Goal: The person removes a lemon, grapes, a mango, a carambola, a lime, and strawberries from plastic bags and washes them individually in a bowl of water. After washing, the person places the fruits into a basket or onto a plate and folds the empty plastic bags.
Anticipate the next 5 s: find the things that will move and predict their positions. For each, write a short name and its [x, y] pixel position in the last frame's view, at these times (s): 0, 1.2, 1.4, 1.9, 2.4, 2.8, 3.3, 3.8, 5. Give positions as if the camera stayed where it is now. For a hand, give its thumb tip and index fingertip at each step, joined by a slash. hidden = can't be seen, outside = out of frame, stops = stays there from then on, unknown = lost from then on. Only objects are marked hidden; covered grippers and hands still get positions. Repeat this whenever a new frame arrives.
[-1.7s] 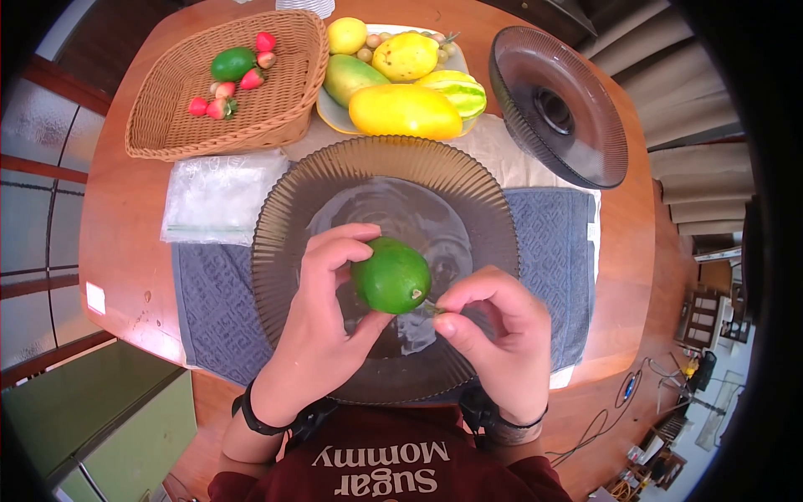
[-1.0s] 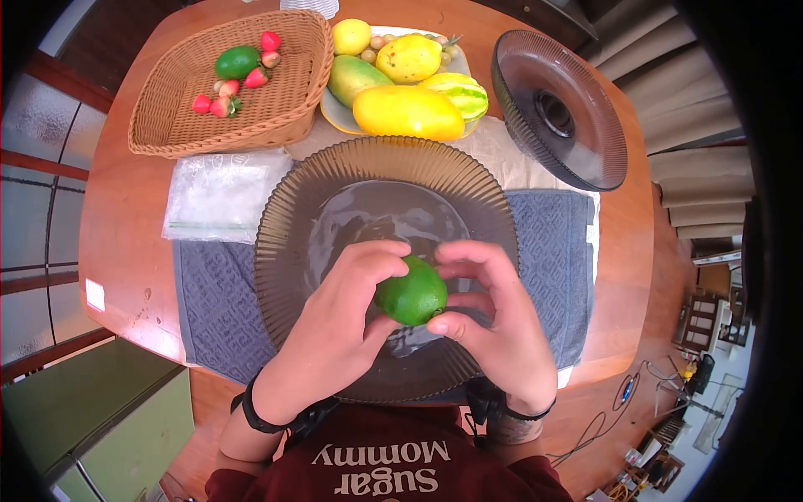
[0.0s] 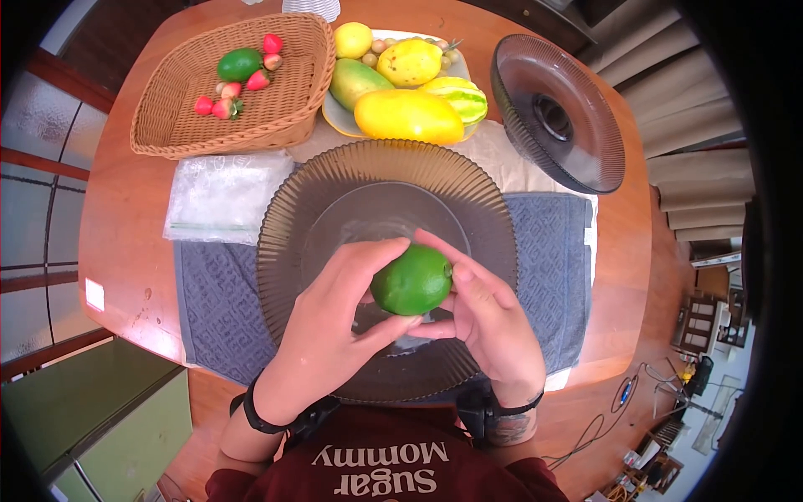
green lime: [412, 280] [391, 294] [383, 286] [390, 297] [390, 303] [377, 280] [398, 289] [405, 293] [354, 264]
left hand: [410, 316]/[403, 243] [386, 289]/[366, 267] [402, 302]/[370, 259] [389, 325]/[389, 267] [389, 287]/[371, 277] [400, 299]/[365, 266] [391, 301]/[377, 262] [407, 278]/[407, 249] [352, 248]/[361, 241]
right hand: [466, 257]/[420, 241] [401, 335]/[394, 264] [403, 321]/[400, 271] [404, 321]/[384, 253] [378, 335]/[410, 300] [395, 319]/[407, 307] [389, 325]/[396, 249] [381, 336]/[404, 258] [365, 245]/[350, 233]

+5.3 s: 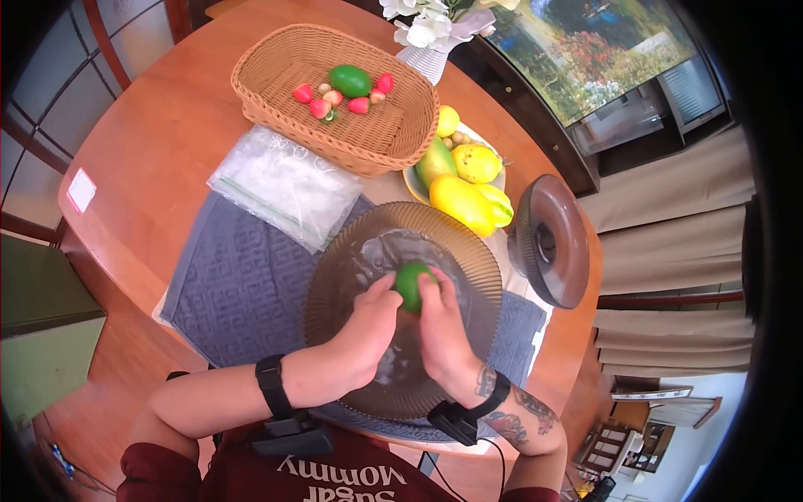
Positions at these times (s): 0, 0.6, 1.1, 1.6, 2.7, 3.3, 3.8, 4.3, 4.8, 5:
green lime: [413, 286] [403, 289] [400, 308] [432, 304] [501, 134] [462, 135] stops
green lime: [350, 82] [350, 82] [350, 82] [350, 82] [350, 82] [350, 82] [350, 82] [354, 84] [387, 81] [424, 245]
left hand: [395, 295]/[403, 277] [415, 291]/[399, 280] [412, 289]/[406, 290] [411, 289]/[425, 282] [411, 365]/[417, 350] [408, 361]/[417, 348] [403, 321]/[415, 316] [342, 84]/[359, 65] [410, 89]/[385, 64] [449, 259]/[433, 216]
right hand: [424, 276]/[426, 266] [429, 293]/[409, 274] [414, 275]/[392, 265] [413, 325]/[447, 269] [508, 155]/[516, 117] [480, 133]/[461, 123] [527, 143]/[514, 133] [461, 341]/[441, 331] [453, 340]/[434, 330] [443, 323]/[433, 298]

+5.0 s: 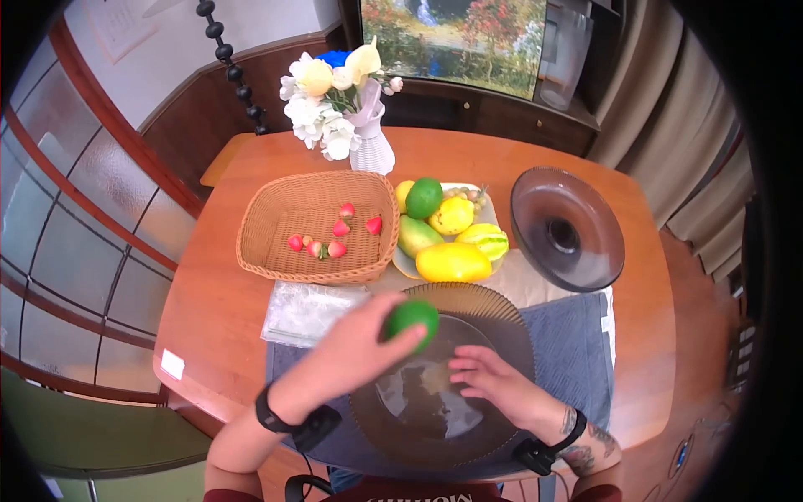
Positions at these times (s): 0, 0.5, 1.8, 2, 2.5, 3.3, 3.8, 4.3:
green lime: [410, 325] [426, 365] [433, 387] [430, 378] [467, 360] [446, 371] [431, 382] [419, 368]
left hand: [421, 333]/[404, 301] [436, 373]/[420, 344] [441, 387]/[441, 362] [431, 361]/[426, 348] [426, 378]/[425, 371] [451, 376]/[441, 353] [430, 359]/[441, 361] [408, 345]/[430, 359]
right hand: [464, 373]/[457, 353] [453, 347]/[452, 342] [435, 349]/[419, 353] [436, 351]/[424, 353] [470, 346]/[470, 358] [460, 358]/[431, 376] [448, 376]/[442, 370] [440, 328]/[436, 331]

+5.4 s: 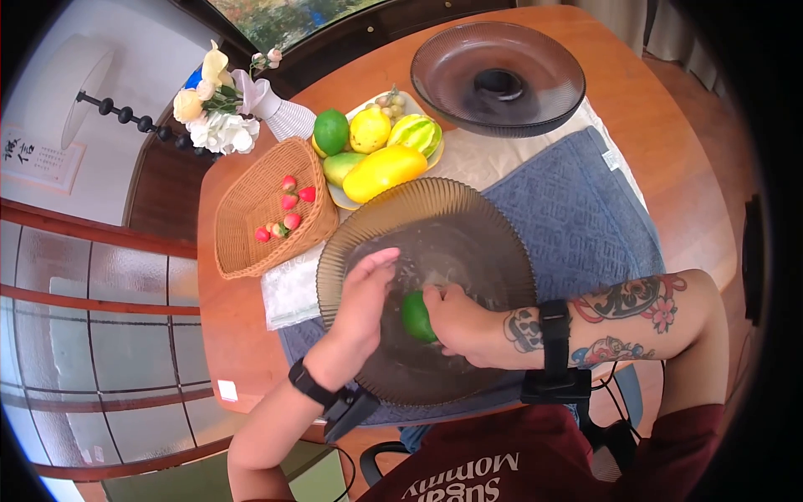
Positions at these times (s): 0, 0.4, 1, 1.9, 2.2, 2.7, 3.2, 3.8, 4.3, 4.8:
green lime: [422, 315] [432, 291] [396, 279] [403, 282] [396, 272] [408, 279] [403, 298] [415, 331] [410, 278] [410, 290]
left hand: [391, 270]/[402, 256] [431, 285]/[430, 265] [402, 271]/[387, 282] [394, 266]/[407, 268] [377, 254]/[407, 274] [397, 266]/[401, 265] [392, 264]/[407, 273] [383, 261]/[397, 260] [400, 266]/[406, 261] [415, 284]/[405, 259]
right hand: [431, 287]/[435, 299] [441, 257]/[441, 269] [416, 274]/[412, 242] [415, 274]/[412, 264] [399, 297]/[413, 273] [387, 306]/[402, 321] [399, 269]/[402, 271] [406, 342]/[439, 315] [410, 294]/[424, 256] [402, 280]/[402, 268]

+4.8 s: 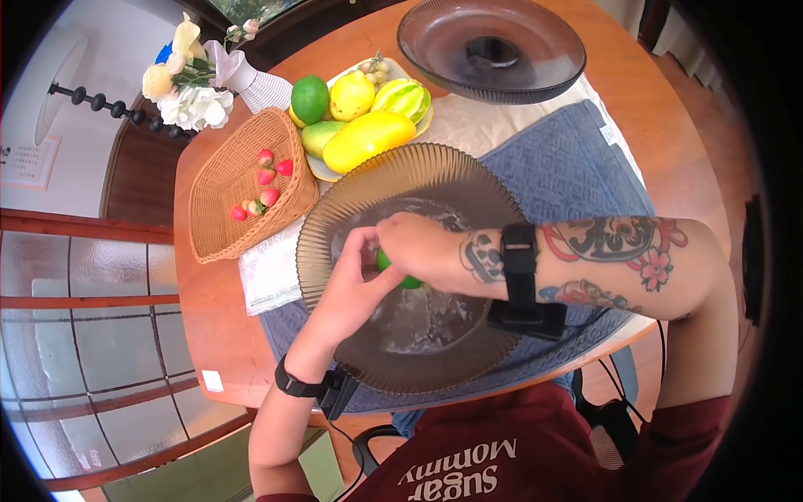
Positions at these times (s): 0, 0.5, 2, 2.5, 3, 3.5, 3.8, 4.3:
green lime: [399, 267] [382, 245] [387, 270] [403, 256] [408, 271] [399, 264] [410, 231] [404, 240]
left hand: [406, 260]/[394, 233] [366, 235]/[372, 222] [409, 288]/[379, 244] [400, 280]/[393, 228] [399, 255]/[412, 268] [407, 266]/[399, 249] [366, 243]/[378, 240] [377, 250]/[398, 248]
right hand: [390, 256]/[390, 244] [379, 222]/[394, 220] [404, 238]/[406, 232] [385, 252]/[412, 238] [423, 285]/[394, 241] [421, 286]/[411, 238] [385, 253]/[435, 239] [386, 259]/[414, 258]

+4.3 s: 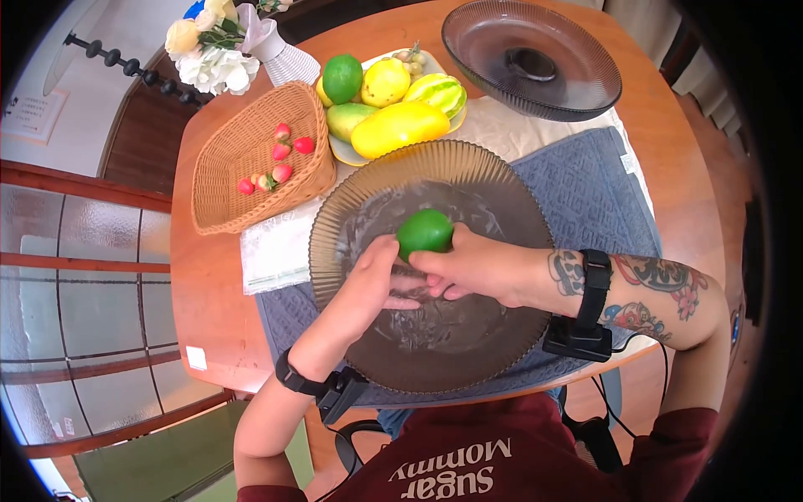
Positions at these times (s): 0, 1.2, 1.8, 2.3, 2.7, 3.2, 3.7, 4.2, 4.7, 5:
green lime: [424, 236] [436, 306] [431, 269] [425, 267] [429, 207] [478, 191] [417, 118] [381, 77] [372, 80] [372, 80]
left hand: [397, 242]/[415, 243] [398, 252]/[407, 234] [435, 265]/[426, 251] [432, 270]/[419, 243] [370, 240]/[384, 220] [332, 265]/[347, 267] [383, 296]/[398, 270] [397, 303]/[406, 270] [393, 301]/[408, 279] [355, 293]/[376, 269]
right hand: [407, 253]/[429, 255] [421, 306]/[452, 287] [440, 291]/[426, 240] [427, 301]/[430, 249] [432, 230]/[447, 188] [513, 222]/[508, 149] [449, 117]/[445, 86] [392, 69]/[405, 45] [402, 74]/[400, 42] [440, 68]/[425, 63]

